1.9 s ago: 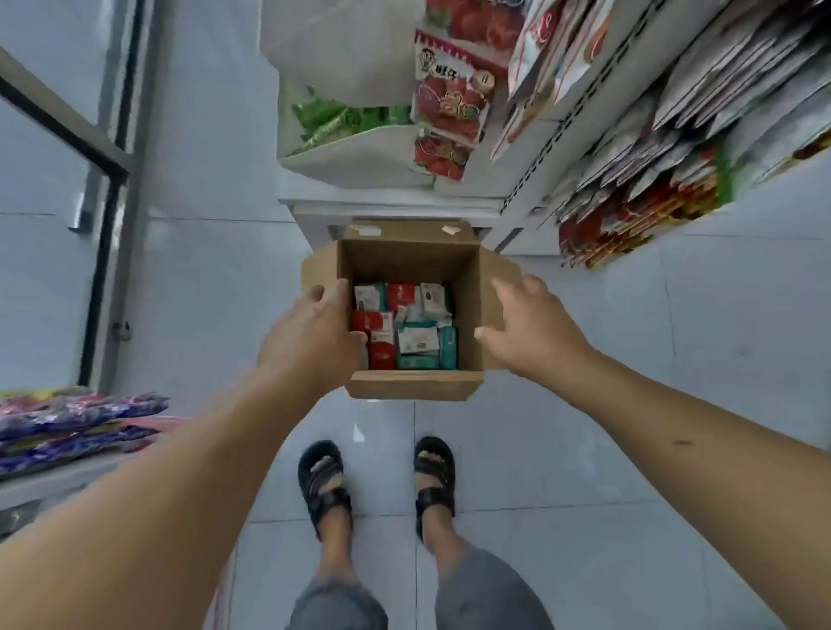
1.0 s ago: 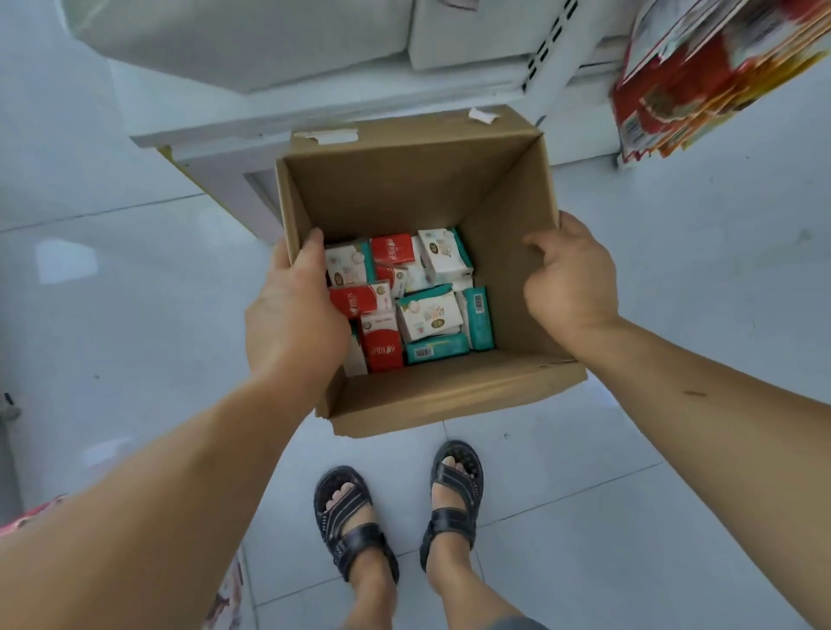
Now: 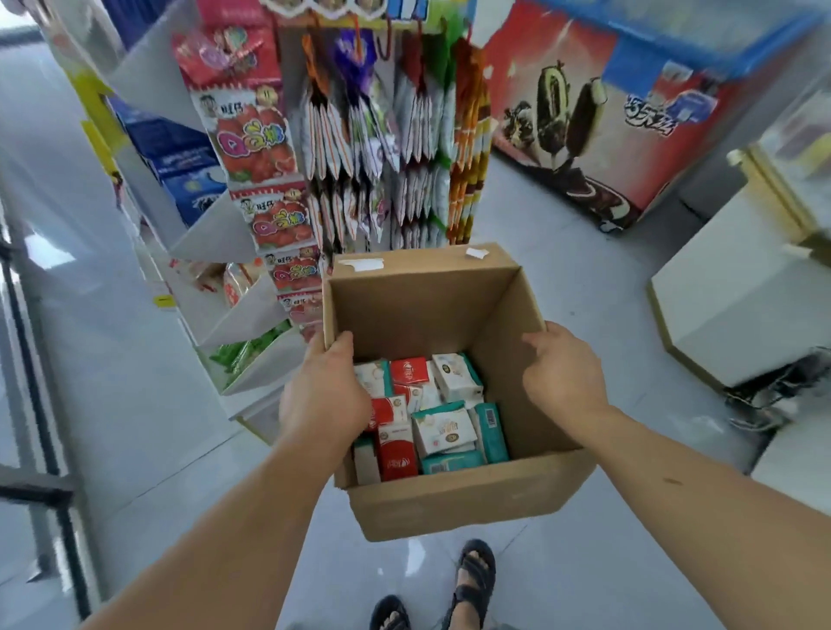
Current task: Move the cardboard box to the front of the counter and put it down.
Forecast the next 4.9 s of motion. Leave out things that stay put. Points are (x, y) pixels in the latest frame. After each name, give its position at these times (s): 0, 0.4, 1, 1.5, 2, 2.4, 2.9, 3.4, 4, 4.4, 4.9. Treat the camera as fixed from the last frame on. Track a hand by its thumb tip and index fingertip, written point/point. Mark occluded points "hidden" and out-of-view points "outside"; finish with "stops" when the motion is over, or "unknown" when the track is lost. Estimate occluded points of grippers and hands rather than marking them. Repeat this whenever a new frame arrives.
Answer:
open cardboard box: (444, 396) (688, 314) outside outside hidden hidden hidden hidden hidden hidden outside
left hand: (351, 382)/(349, 325) (557, 228)/(563, 179) outside outside unknown
right hand: (541, 368)/(525, 332) outside/(811, 274) outside unknown

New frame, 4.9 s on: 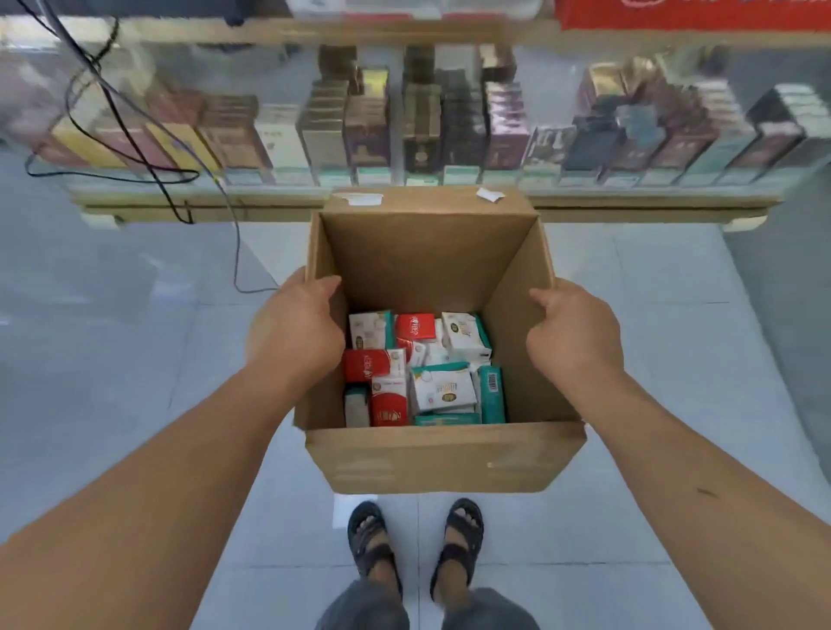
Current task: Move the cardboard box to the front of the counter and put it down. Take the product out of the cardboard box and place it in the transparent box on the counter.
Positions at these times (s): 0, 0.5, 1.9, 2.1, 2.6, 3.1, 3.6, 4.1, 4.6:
open cardboard box: (436, 348) (416, 376) (413, 364) stops
white and teal tissue pack: (443, 386) (443, 386) (397, 368) (397, 367) (392, 327) (334, 87) hidden hidden hidden
left hand: (318, 322)/(334, 267) (360, 379)/(364, 345) (388, 361)/(395, 339) (387, 357)/(394, 338) (389, 333)/(396, 316) (398, 169)/(412, 151) outside outside outside
right hand: (552, 326)/(535, 292) (475, 378)/(471, 353) (423, 410)/(409, 377) (423, 410)/(410, 379) (416, 378)/(413, 329) (387, 251)/(447, 141) outside outside outside

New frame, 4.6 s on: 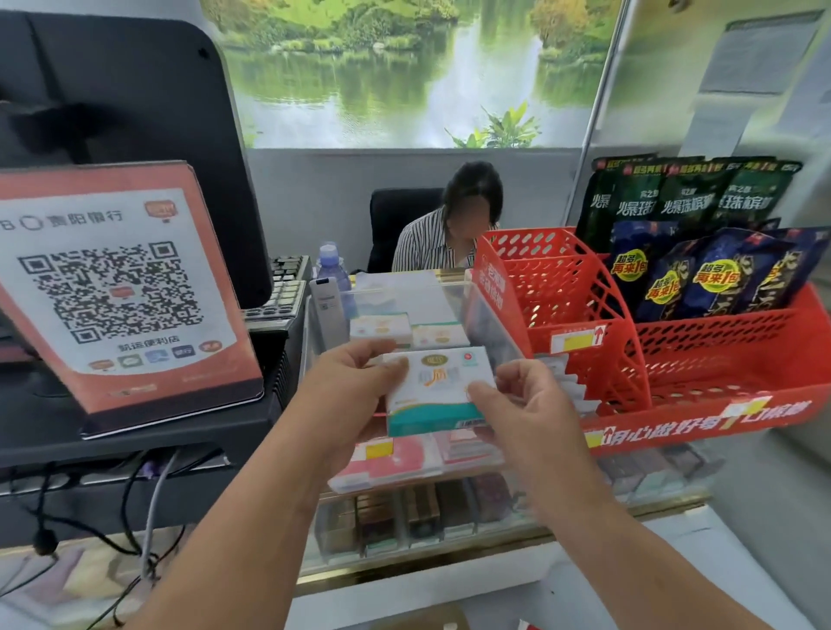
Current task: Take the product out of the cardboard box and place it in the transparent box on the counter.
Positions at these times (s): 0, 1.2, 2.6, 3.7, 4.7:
white and teal tissue pack: (439, 388) (428, 328) hidden hidden (440, 325)
red and white tissue pack: outside outside outside outside (432, 491)
left hand: (404, 363)/(409, 348) (421, 338)/(413, 324) outside outside (421, 449)/(412, 404)
right hand: (467, 380)/(483, 374) (451, 341)/(425, 304) outside outside (441, 467)/(441, 435)

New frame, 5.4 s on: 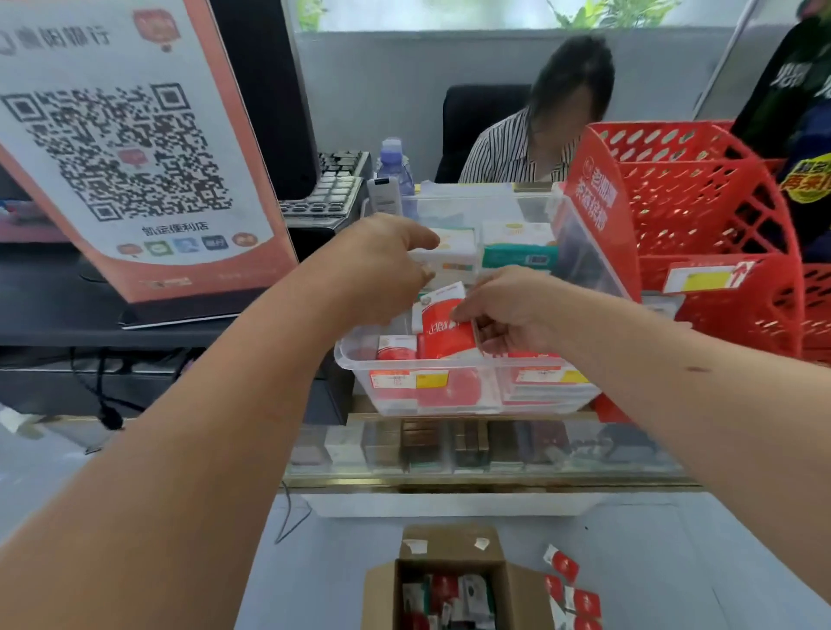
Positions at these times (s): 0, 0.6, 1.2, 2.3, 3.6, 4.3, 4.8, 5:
red and white tissue pack: (445, 325) (430, 357) (453, 353) hidden hidden (450, 362) stops
red and white tissue pack: (418, 622) (418, 622) (418, 622) (418, 622) (438, 620) (515, 591) (557, 390) (535, 308)
left hand: (433, 265)/(446, 233) (430, 269)/(443, 240) (408, 264)/(425, 242) (455, 546)/(457, 515) (429, 615)/(438, 595) (502, 564)/(511, 494) (472, 406)/(476, 342) (447, 323)/(454, 273)
right hand: (448, 320)/(456, 310) (408, 359)/(405, 342) (379, 343)/(392, 342) (491, 574)/(478, 540) (432, 627)/(435, 602) (521, 570)/(512, 532) (568, 374)/(551, 344) (546, 285)/(542, 267)

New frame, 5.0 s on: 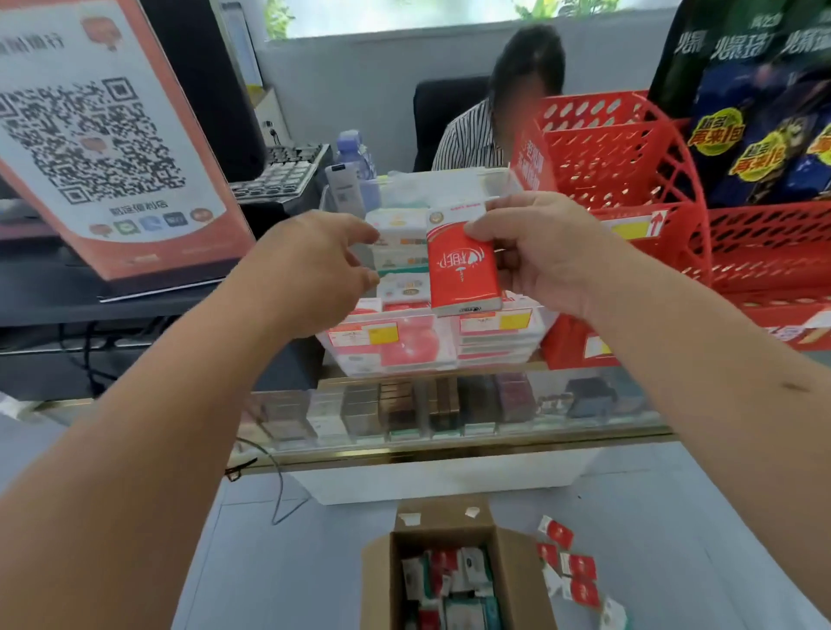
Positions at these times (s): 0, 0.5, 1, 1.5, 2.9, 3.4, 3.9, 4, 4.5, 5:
red and white tissue pack: (462, 260) (419, 282) (391, 317) (399, 311) hidden hidden hidden hidden hidden (417, 324)
white and teal tissue pack: (415, 577) (415, 577) (415, 577) (415, 577) (415, 577) (419, 579) (431, 578) (437, 588) (460, 588) (467, 512)
left hand: (379, 272)/(385, 232) (365, 243)/(379, 222) (360, 244)/(376, 222) (375, 256)/(393, 230) (416, 606)/(424, 583) (411, 581)/(424, 570) (421, 580)/(428, 570) (423, 587)/(432, 567) (436, 575)/(448, 542) (437, 480)/(451, 413)
right hand: (463, 235)/(462, 221) (415, 262)/(415, 246) (360, 318)/(365, 301) (371, 302)/(372, 290) (483, 626)/(477, 616) (418, 587)/(424, 566) (423, 580)/(430, 563) (433, 585)/(438, 562) (463, 591)/(466, 552) (483, 513)/(484, 437)

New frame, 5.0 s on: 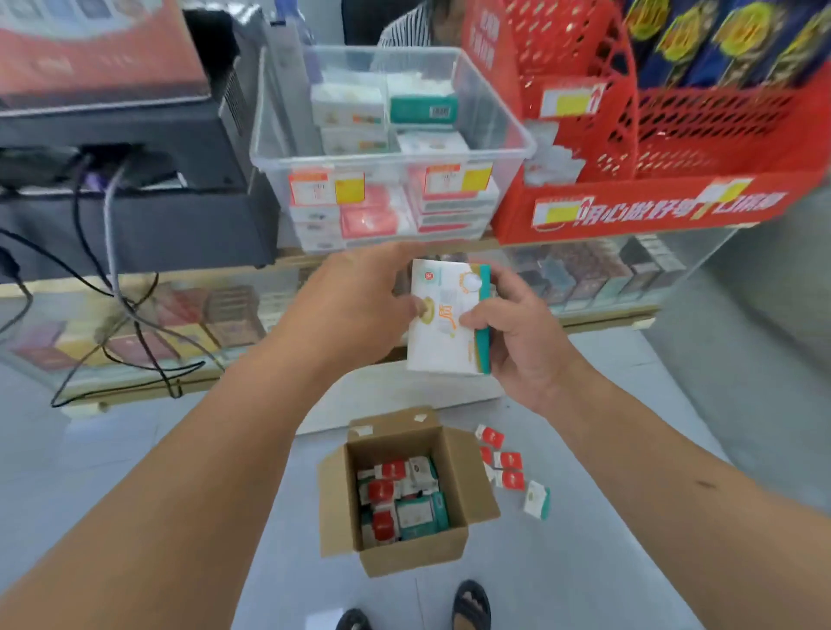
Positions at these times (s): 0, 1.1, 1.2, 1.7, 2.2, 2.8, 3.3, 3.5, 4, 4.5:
white and teal tissue pack: (422, 100) (422, 100) (422, 100) (422, 100) (422, 100) (422, 100) (415, 105) (411, 110) (428, 129) (410, 113)
white and teal tissue pack: (449, 317) (448, 53) (433, 54) (417, 84) (392, 79) (359, 69) (361, 61) (360, 53) (349, 56) (349, 56)
left hand: (419, 298)/(428, 239) (427, 93)/outside (406, 91)/(426, 2) (365, 80)/(392, 55) (378, 91)/(377, 47) (339, 91)/(343, 68) (339, 100)/(350, 42) (333, 93)/(341, 30) (404, 110)/(400, 91) (389, 86)/(392, 80)
right hand: (461, 323)/(455, 271) (469, 54)/(462, 59) (449, 65)/(445, 68) (409, 67)/(410, 81) (390, 51)/(383, 70) (355, 68)/(356, 70) (425, 103)/(413, 80) (401, 122)/(399, 76) (410, 111)/(410, 41) (414, 98)/(436, 111)

